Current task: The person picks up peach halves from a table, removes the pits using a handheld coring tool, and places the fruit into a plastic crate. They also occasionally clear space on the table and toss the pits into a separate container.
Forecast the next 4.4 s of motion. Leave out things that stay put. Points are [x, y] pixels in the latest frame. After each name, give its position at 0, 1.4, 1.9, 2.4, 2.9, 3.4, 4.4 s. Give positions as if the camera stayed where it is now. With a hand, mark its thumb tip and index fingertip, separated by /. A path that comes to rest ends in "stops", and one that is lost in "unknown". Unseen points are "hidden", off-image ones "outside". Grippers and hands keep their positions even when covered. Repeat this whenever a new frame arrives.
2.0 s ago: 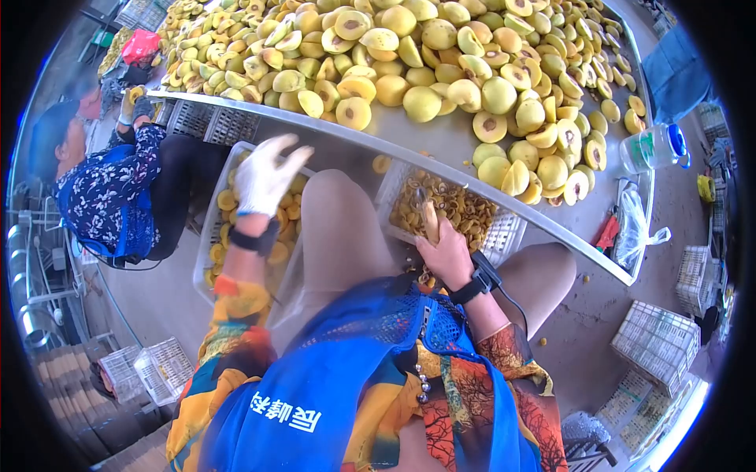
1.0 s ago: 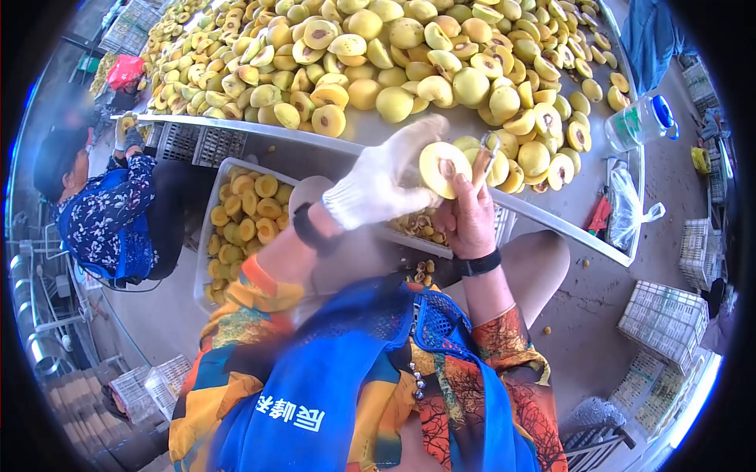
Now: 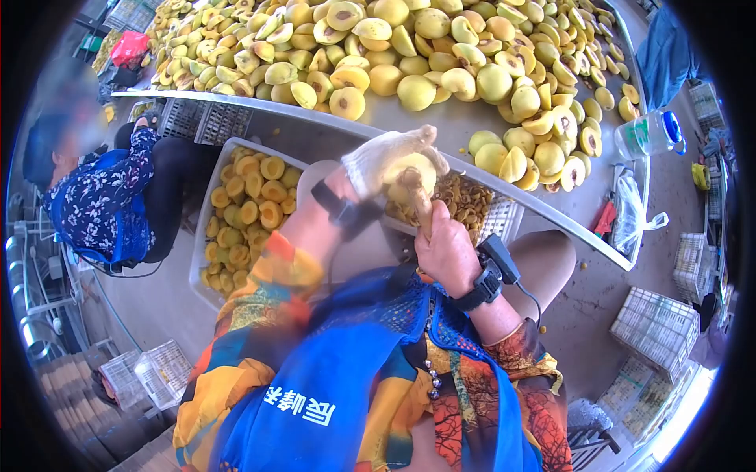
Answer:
wooden-handled coring tool: [421, 201] [426, 204] [421, 206] [419, 213] [437, 204] [432, 208] [499, 170]
yellow peach half: [412, 175] [432, 169] [429, 181] [429, 184] [281, 169] hidden hidden
yellow-green peach half: [416, 92] [416, 92] [416, 92] [416, 92] [416, 92] [416, 92] [458, 166]
left hand: [433, 140]/[439, 164] [437, 142]/[437, 143] [436, 151]/[442, 158] [429, 142]/[438, 166] [259, 144]/[283, 148] [418, 96]/[412, 75] [428, 112]/[448, 120]
right hand: [422, 228]/[431, 214] [410, 229]/[414, 222] [404, 242]/[404, 231] [402, 246]/[402, 234] [419, 237]/[416, 223] [422, 229]/[438, 207] [472, 172]/[471, 163]

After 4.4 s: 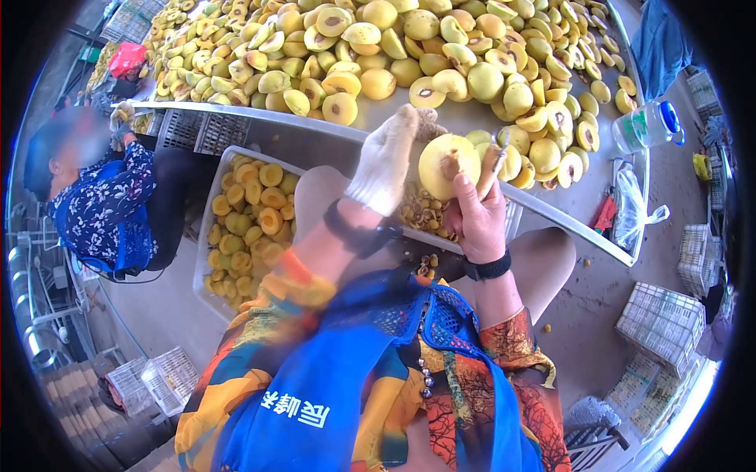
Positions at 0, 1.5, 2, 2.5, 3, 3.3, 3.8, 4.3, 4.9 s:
wooden-handled coring tool: [489, 169] [419, 201] [418, 206] [414, 207] [411, 209] [407, 203] [421, 203] [428, 216] [435, 230]
yellow-green peach half: [449, 166] [423, 170] [427, 174] [426, 177] [430, 177] [425, 168] hidden hidden hidden
left hand: [413, 114]/[436, 122] [419, 142]/[423, 146] [419, 139]/[428, 148] [421, 136]/[428, 151] [414, 138]/[427, 153] [401, 131]/[416, 147] [274, 185]/[264, 182] [439, 197]/[432, 179] [338, 149]/[335, 143]
right hand: [461, 173]/[461, 163] [407, 221]/[409, 215] [407, 227]/[409, 218] [399, 232]/[400, 221] [396, 243]/[395, 230] [390, 234]/[391, 223] [413, 226]/[419, 215] [448, 245]/[448, 231] [428, 241]/[435, 221]

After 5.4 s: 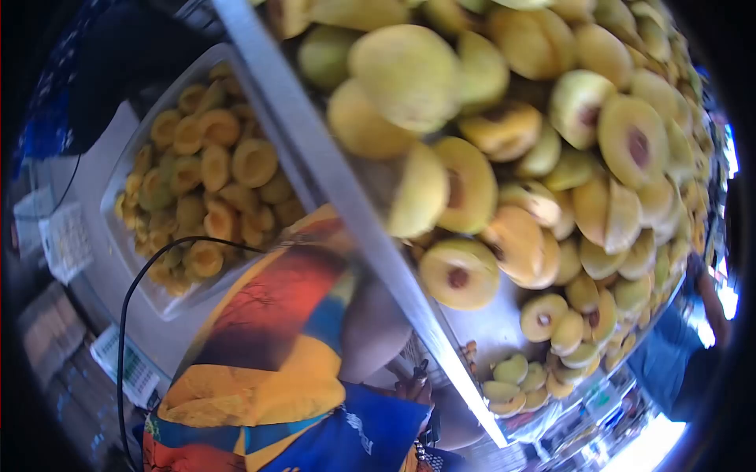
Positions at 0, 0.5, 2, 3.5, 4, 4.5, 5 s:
wooden-handled coring tool: [418, 378] [419, 381] [390, 373] [388, 368] [381, 364] [379, 361] [381, 356]
left hand: [373, 234]/[370, 213] [397, 205]/[399, 179] [188, 273]/[176, 261] [241, 213]/[211, 183] [122, 212]/[111, 201] [127, 182]/[125, 176] [119, 179]/[120, 173]
right hand: [401, 384]/[421, 369] [399, 381]/[422, 373] [374, 373]/[386, 368] [371, 372]/[393, 360] [367, 366]/[386, 356] [370, 367]/[385, 353] [374, 361]/[384, 348]

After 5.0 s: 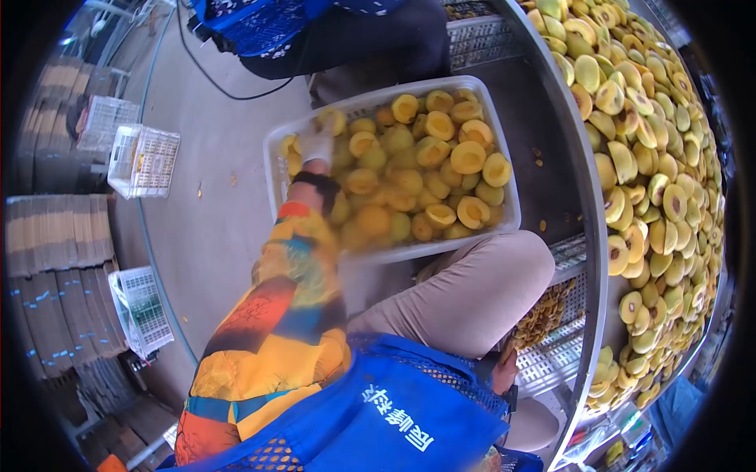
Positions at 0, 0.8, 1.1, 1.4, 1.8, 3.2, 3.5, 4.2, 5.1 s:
pitted yellow-green peach half: [496, 170] [486, 151] [480, 142] hidden hidden hidden hidden hidden hidden
left hand: [333, 119]/[324, 116] [507, 178]/[511, 169] [479, 156]/[483, 131] [343, 119]/[342, 115] [364, 113]/[352, 112] [300, 155]/[301, 141] [320, 126]/[318, 120] [389, 107]/[381, 108] [403, 101]/[403, 94]

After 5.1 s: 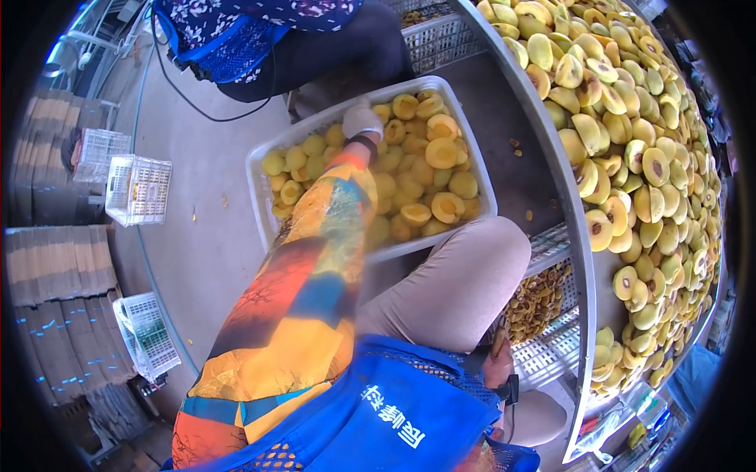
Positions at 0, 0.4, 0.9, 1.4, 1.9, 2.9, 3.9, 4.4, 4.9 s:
left hand: [369, 109]/[368, 102] [375, 126]/[376, 127] [402, 129]/[399, 126] [385, 130]/[385, 130] [407, 103]/[411, 98] [429, 92]/[420, 96] [459, 123]/[444, 115] [444, 112]/[444, 91] [464, 83]/[445, 68]

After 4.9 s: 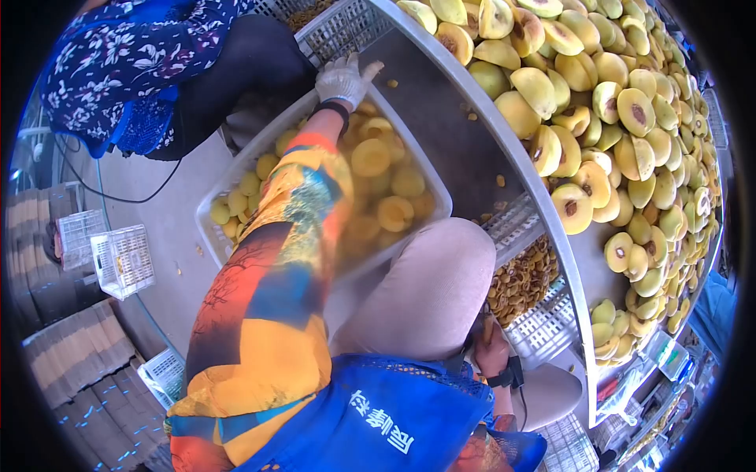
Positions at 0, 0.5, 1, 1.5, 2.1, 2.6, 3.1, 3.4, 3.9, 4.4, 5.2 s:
wooden-handled coring tool: [487, 329] [493, 325] [488, 325] [486, 329] [506, 328] [511, 327] [508, 334] [505, 335] [507, 335] [507, 334] [498, 335]
pitted orange-yellow peach half: [370, 157] [370, 157] [295, 136] hidden hidden hidden hidden hidden hidden hidden hidden
left hand: [378, 66]/[354, 56] [379, 111]/[371, 98] [293, 129]/[300, 130] [319, 144]/[311, 140] [370, 183]/[364, 176] [387, 218]/[386, 212] [387, 219]/[382, 208] [389, 222]/[384, 210] [363, 244]/[359, 230] [367, 228]/[365, 219] [285, 257]/[279, 249]
right hand: [477, 335]/[488, 323] [483, 332]/[496, 317] [474, 330]/[486, 317] [476, 333]/[487, 319] [495, 330]/[514, 317] [498, 331]/[516, 321] [495, 338]/[513, 327] [492, 338]/[512, 326] [494, 341]/[515, 328] [493, 339]/[512, 326] [489, 339]/[502, 326]

